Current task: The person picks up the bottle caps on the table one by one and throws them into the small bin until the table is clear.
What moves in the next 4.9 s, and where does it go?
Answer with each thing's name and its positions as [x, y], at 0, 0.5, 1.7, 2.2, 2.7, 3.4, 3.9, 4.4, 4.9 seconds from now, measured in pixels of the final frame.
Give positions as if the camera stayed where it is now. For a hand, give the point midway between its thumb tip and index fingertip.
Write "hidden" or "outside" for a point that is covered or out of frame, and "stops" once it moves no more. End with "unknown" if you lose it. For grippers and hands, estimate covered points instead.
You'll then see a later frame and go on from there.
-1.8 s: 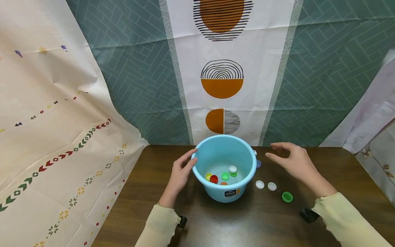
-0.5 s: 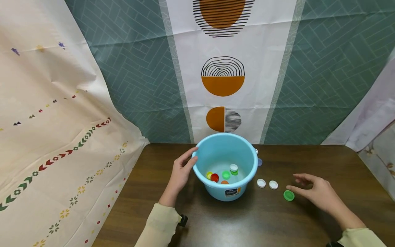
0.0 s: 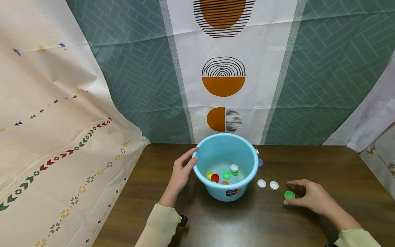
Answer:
green bottle cap: [289, 196] [289, 197] [291, 188] [289, 173] [280, 160] [267, 149] [257, 143] [245, 141] [234, 142]
right hand: [285, 192] [286, 197] [288, 189] [286, 175] [276, 163] [264, 151] [254, 145] [241, 143] [231, 144]

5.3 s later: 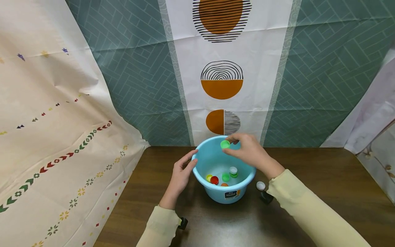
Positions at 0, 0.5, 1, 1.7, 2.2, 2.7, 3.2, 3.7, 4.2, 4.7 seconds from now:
green bottle cap: [225, 144] [221, 145] [218, 170] stops
right hand: [223, 146] [218, 147] [217, 145] [229, 142] [251, 147] [266, 154] [272, 170] [271, 184] [271, 187] [270, 188]

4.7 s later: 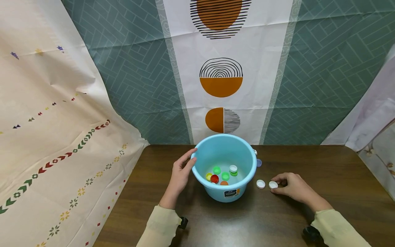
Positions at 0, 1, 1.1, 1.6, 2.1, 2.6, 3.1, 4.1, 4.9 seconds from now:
white bottle cap: [273, 185] [280, 169] [280, 167] [277, 160] [272, 149] [265, 140] [252, 136] [225, 141] [221, 139]
right hand: [270, 187] [277, 170] [278, 168] [275, 161] [270, 151] [263, 141] [250, 137] [223, 143] [219, 141]

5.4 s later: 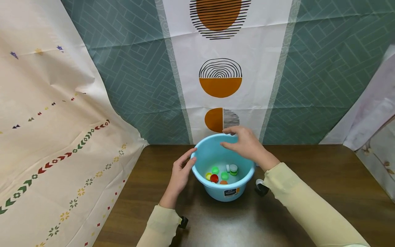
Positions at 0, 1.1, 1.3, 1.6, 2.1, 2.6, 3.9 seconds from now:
right hand: [220, 138] [267, 146] [270, 154] [268, 165] [261, 175] [258, 181] [261, 181]

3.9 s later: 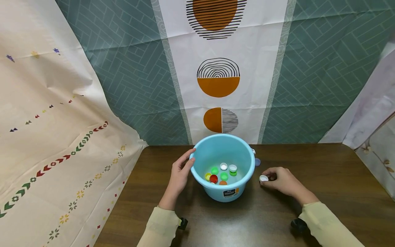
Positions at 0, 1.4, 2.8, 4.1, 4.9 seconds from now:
white bottle cap: [264, 178] [269, 145] [224, 144] [220, 174] [220, 174]
right hand: [260, 180] [266, 146] [220, 147] [214, 150] [254, 131]

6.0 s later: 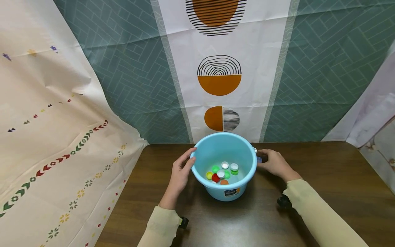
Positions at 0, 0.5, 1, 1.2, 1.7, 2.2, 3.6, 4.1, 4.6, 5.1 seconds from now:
translucent blue bottle cap: [259, 160] [259, 161] [261, 163] [264, 164] [271, 160] [274, 151] [241, 134] [229, 139] [220, 143] [216, 145]
right hand: [254, 158] [255, 162] [258, 164] [261, 165] [269, 161] [271, 152] [238, 135] [225, 141] [216, 145] [213, 147]

